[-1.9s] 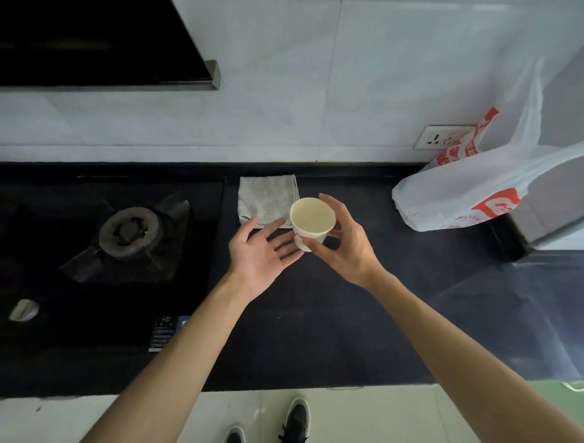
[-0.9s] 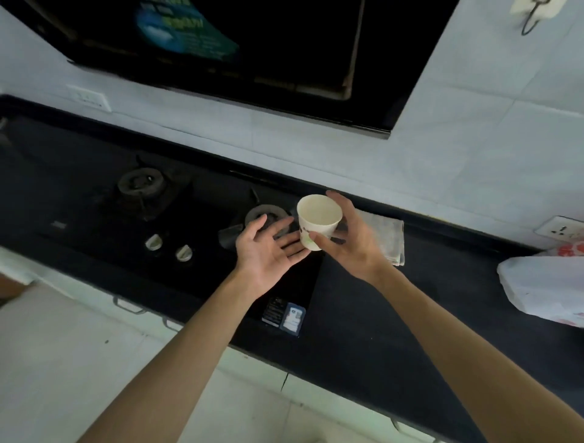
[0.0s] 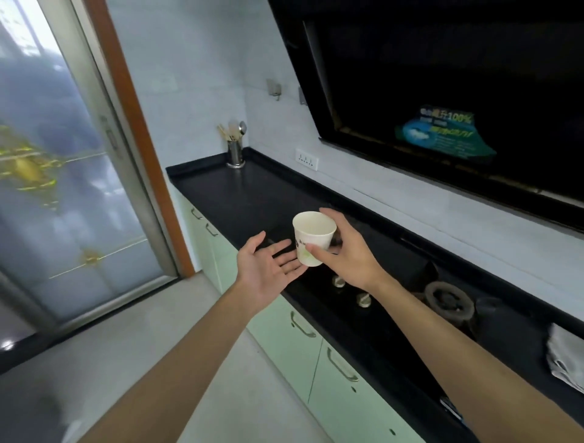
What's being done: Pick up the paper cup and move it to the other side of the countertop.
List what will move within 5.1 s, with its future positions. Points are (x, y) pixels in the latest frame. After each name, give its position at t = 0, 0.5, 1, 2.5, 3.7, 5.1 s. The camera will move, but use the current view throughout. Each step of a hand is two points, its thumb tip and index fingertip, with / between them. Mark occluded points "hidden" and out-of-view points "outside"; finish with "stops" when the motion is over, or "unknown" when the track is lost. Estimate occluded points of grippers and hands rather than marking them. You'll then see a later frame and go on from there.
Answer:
white paper cup: (313, 237) (253, 212) (235, 182) (137, 144) (159, 129) (242, 159)
left hand: (268, 233)/(290, 244) (217, 214)/(238, 222) (200, 185)/(221, 194) (108, 148)/(131, 155) (137, 125)/(154, 137) (239, 159)/(245, 167)
right hand: (309, 247)/(320, 210) (251, 222)/(255, 190) (233, 191)/(233, 162) (135, 152)/(135, 129) (155, 133)/(161, 119) (237, 163)/(248, 155)

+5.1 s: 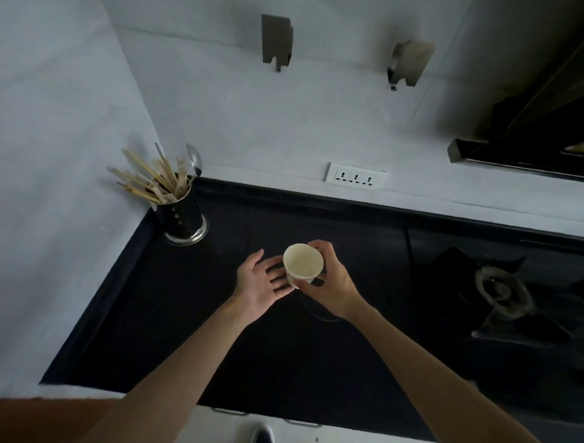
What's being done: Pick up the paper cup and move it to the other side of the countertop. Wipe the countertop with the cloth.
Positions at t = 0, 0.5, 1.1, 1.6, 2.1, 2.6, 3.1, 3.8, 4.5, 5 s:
white paper cup: (303, 265) (295, 286) (293, 286) (294, 290) (294, 290) (294, 290) (294, 290) hidden hidden hidden
left hand: (263, 253)/(284, 261) (255, 271)/(276, 282) (260, 270)/(278, 281) (283, 263)/(281, 263) (360, 247)/(355, 212) (459, 290)/(450, 244) outside outside outside outside
right hand: (294, 282)/(307, 247) (285, 302)/(301, 272) (282, 299)/(300, 272) (305, 307)/(322, 267) (390, 260)/(411, 221) (509, 313)/(535, 261) outside outside unknown

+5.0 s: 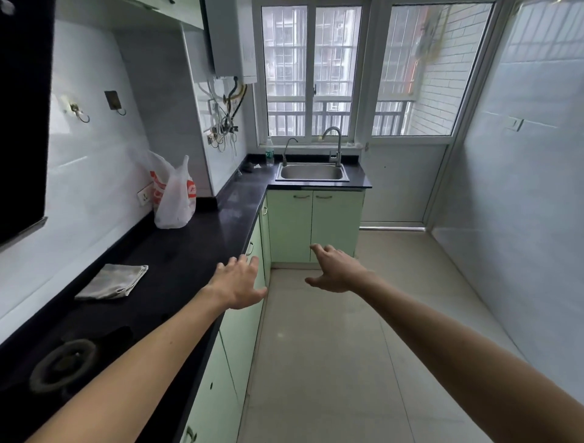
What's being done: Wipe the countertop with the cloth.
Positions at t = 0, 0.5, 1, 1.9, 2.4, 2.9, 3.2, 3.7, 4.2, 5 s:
left hand: (266, 287)/(254, 259) (303, 244)/(290, 226) (311, 230)/(298, 212) (277, 192)/(269, 181) (251, 188)/(240, 177) (217, 185)/(202, 180) (197, 200)/(177, 198) (167, 236)/(145, 239) (154, 249)/(130, 253) (178, 281)/(155, 286)
right hand: (305, 280)/(312, 245) (335, 240)/(338, 214) (343, 227)/(345, 205) (301, 190)/(304, 175) (272, 183)/(271, 168) (236, 177)/(228, 166) (217, 196)/(204, 187) (186, 224)/(165, 217) (168, 229)/(149, 223) (164, 253)/(148, 252)

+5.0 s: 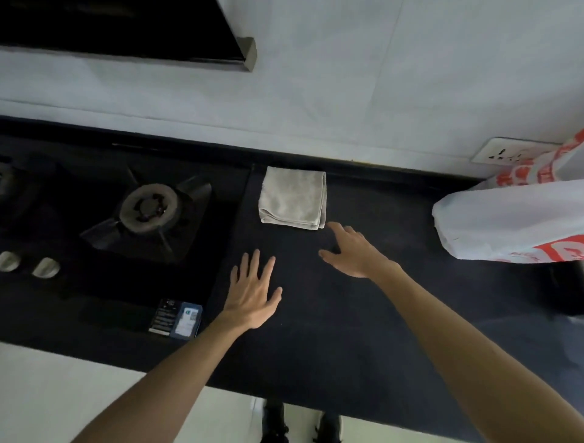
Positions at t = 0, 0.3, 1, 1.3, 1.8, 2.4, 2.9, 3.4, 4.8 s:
folded grey cloth: (294, 197) (294, 197) (293, 195) (310, 197) (351, 263) (354, 268) (384, 242) (379, 226) (363, 308)
right hand: (320, 251)/(330, 221) (320, 232)/(331, 202) (264, 195)/(267, 175) (280, 197)/(285, 174) (318, 266)/(319, 238) (322, 269)/(325, 240) (354, 238)/(361, 213) (348, 216)/(361, 196) (328, 310)/(332, 274)

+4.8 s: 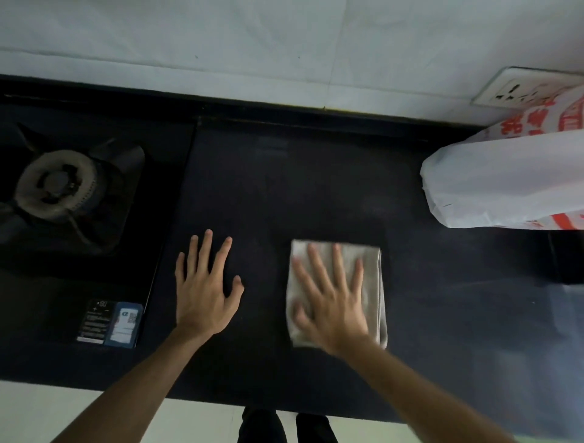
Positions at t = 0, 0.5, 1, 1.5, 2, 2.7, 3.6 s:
folded grey cloth: (336, 294) (296, 254) (356, 250) (336, 232) (286, 233) (350, 242) (237, 154)
right hand: (295, 299)/(300, 256) (258, 262)/(262, 223) (321, 254)/(323, 217) (302, 234)/(310, 199) (249, 243)/(246, 208) (313, 252)/(310, 215) (200, 156)/(206, 127)

